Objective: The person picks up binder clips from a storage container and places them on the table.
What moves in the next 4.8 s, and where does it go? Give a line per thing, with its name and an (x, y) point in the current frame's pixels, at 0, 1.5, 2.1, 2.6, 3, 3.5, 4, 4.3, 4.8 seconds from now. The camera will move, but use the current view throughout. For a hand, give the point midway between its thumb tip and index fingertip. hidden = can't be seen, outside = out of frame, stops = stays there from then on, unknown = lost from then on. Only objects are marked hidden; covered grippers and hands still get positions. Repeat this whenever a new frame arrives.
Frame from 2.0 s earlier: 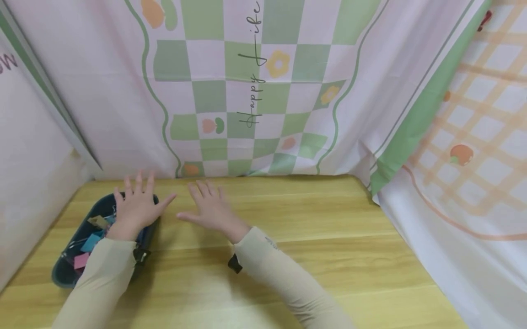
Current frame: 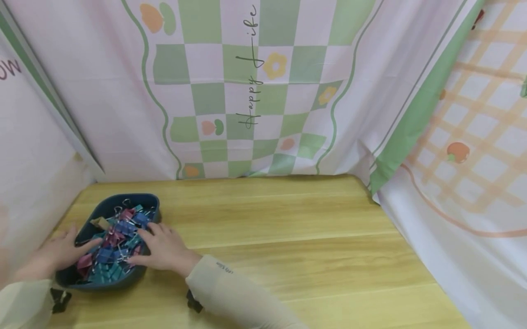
dark blue container of binder clips: (110, 241) (131, 238) (151, 235) (166, 234) (178, 234) (187, 232) stops
left hand: (97, 231) (121, 230) (143, 230) (157, 231) (167, 233) (174, 232) unknown
right hand: (144, 244) (170, 242) (189, 239) (204, 237) (216, 236) (226, 236) (226, 230) (227, 217) (222, 211)

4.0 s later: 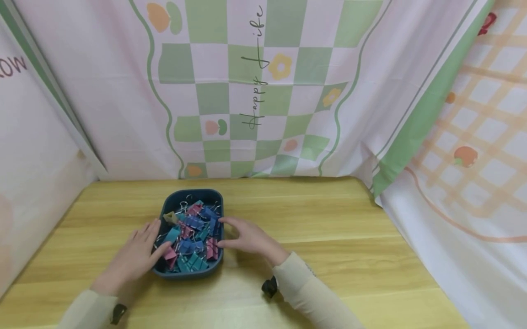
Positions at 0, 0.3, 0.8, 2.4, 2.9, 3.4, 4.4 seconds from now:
blue binder clip: (208, 213) (208, 213) (208, 213) (210, 205) (227, 193) (240, 196) (242, 207)
right hand: (228, 230) (230, 218) (224, 211) (226, 199) (244, 184) (257, 188) (261, 198)

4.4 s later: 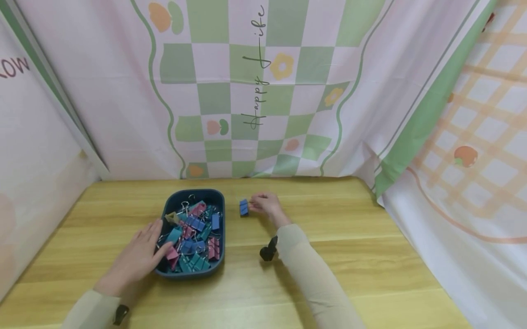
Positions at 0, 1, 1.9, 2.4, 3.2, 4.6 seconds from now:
right hand: (263, 198) (263, 193) (231, 193) (216, 202) (209, 210) (209, 214)

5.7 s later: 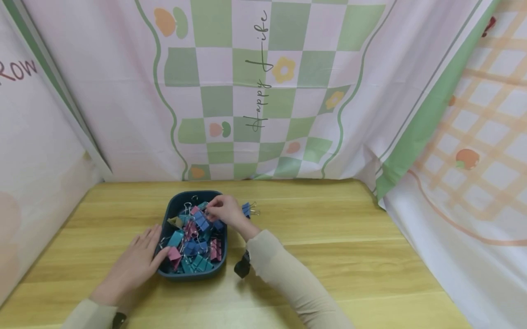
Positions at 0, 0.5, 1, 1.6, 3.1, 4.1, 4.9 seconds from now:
blue binder clip: (202, 221) (204, 221) (204, 220) (205, 218) (261, 198) (266, 210) (266, 211)
right hand: (218, 209) (221, 208) (220, 208) (224, 206) (280, 189) (286, 199) (259, 186)

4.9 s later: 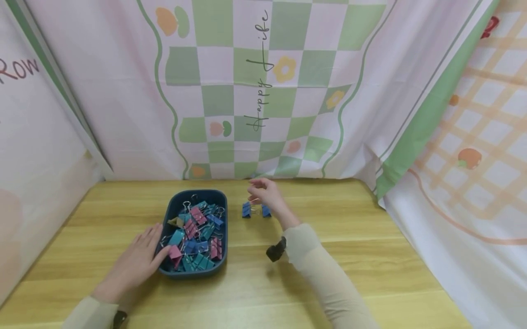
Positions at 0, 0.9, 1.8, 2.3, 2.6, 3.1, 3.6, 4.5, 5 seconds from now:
pink binder clip: (191, 228) (191, 228) (191, 228) (191, 227) (192, 221) (200, 206) (227, 196) (275, 189) (286, 201)
right hand: (259, 185) (210, 209) (205, 219) (207, 216) (210, 210) (221, 196) (250, 185) (299, 179) (309, 190)

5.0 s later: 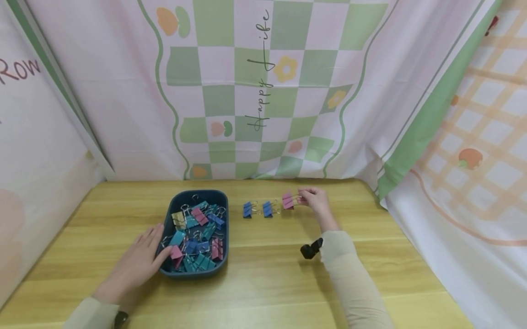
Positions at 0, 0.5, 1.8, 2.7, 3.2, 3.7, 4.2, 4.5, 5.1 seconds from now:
blue binder clip: (192, 247) (192, 247) (192, 247) (192, 247) (192, 247) (192, 247) (193, 247) (194, 246) (201, 238)
right hand: (311, 190) (311, 198) (292, 186) (226, 208) (208, 223) (206, 230) (207, 234) (208, 231) (214, 224)

